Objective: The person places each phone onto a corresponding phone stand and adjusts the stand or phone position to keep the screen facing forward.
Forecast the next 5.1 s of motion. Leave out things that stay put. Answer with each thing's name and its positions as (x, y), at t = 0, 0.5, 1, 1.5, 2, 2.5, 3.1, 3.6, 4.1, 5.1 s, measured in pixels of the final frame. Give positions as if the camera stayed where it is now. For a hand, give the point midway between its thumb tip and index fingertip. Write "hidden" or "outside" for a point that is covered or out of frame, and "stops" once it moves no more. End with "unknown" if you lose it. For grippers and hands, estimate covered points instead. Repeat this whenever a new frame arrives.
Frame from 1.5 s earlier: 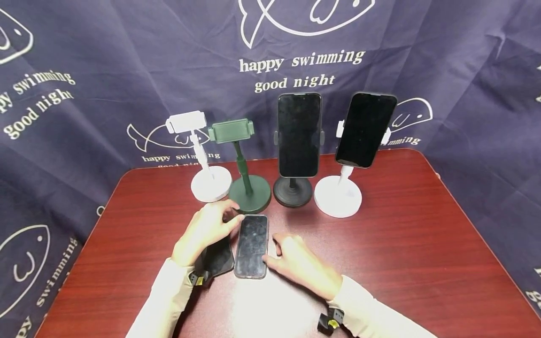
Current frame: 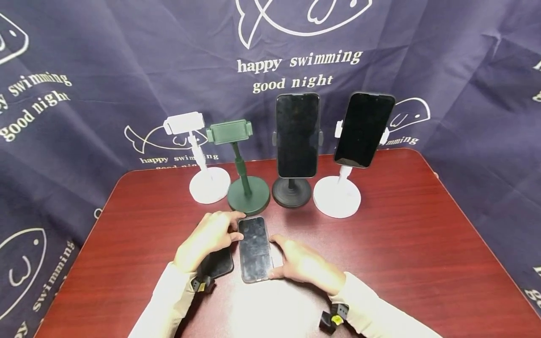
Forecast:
phone in a clear case: (255, 249) (256, 251) (257, 252) (257, 253) (260, 249) (261, 238) (257, 232) (255, 227) (255, 218) (257, 207)
left hand: (249, 227) (246, 236) (245, 238) (244, 237) (252, 223) (249, 212) (243, 205) (242, 202) (248, 206) (265, 222)
right hand: (272, 260) (275, 259) (275, 258) (277, 258) (278, 263) (277, 264) (275, 257) (275, 252) (277, 246) (277, 239)

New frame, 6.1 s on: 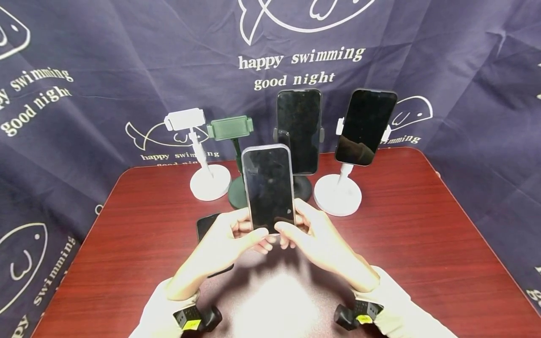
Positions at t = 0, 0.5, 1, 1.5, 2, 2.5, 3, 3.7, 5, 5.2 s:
phone in a clear case: (269, 191) (270, 189) (264, 186) (262, 184) (262, 185) (267, 188) (276, 194) (279, 197) (270, 195) (270, 195)
right hand: (283, 225) (284, 227) (289, 222) (289, 220) (289, 223) (294, 227) (298, 219) (300, 219) (291, 225) (291, 225)

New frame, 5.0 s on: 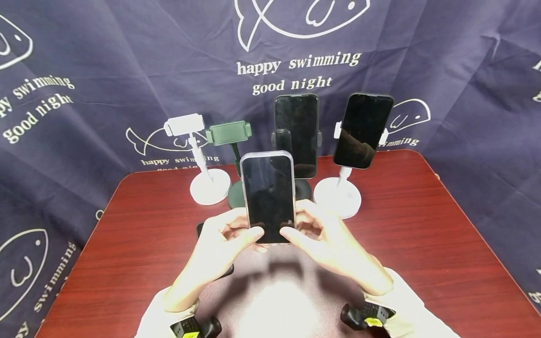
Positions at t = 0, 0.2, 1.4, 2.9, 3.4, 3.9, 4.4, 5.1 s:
phone in a clear case: (269, 198) (268, 198) (271, 207) (264, 199) (254, 183) (249, 160) (239, 141) (230, 135)
left hand: (267, 225) (267, 226) (266, 233) (263, 223) (255, 213) (247, 207) (223, 165) (216, 127)
right hand: (290, 228) (290, 228) (296, 235) (283, 216) (272, 201) (265, 176) (254, 156) (246, 150)

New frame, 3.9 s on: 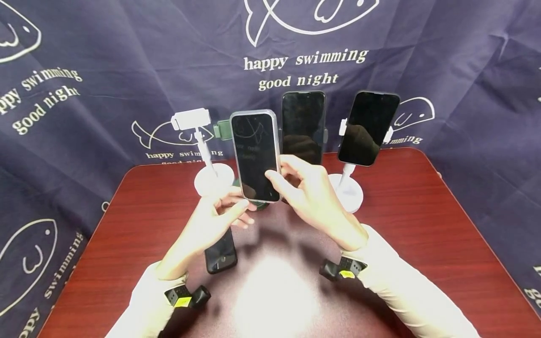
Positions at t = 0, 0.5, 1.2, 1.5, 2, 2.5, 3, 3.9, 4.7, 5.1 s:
phone in a clear case: (256, 156) (246, 137) (238, 130) (237, 129) (231, 128) stops
green phone stand: (256, 200) (256, 200) (256, 200) (256, 200) (256, 200) (256, 200) (256, 200) (256, 200) (256, 200) (253, 183)
left hand: (252, 202) (229, 160) (223, 123) (229, 121) (226, 124) (227, 125) (226, 125) (231, 125) (227, 128) (226, 129)
right hand: (272, 172) (261, 152) (253, 146) (251, 142) (246, 131) (249, 137) (256, 134) (253, 135) (261, 129) (258, 129)

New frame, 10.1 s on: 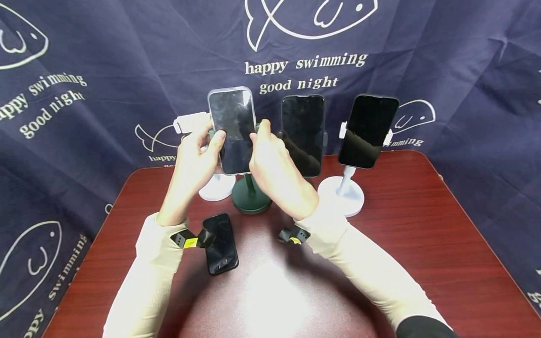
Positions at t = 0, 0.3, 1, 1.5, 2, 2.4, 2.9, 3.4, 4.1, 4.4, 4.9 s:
small white phone stand: (216, 182) (216, 182) (216, 182) (216, 182) (216, 182) (216, 182) (216, 182) (216, 182) (216, 182) (216, 182) (207, 153)
left hand: (229, 125) (229, 124) (229, 125) (231, 125) (238, 142) (248, 181) (236, 197) (219, 194) (194, 151) (191, 134) (190, 119)
right hand: (260, 129) (260, 134) (260, 135) (264, 123) (263, 141) (265, 175) (253, 211) (235, 204) (227, 194) (227, 198) (228, 200)

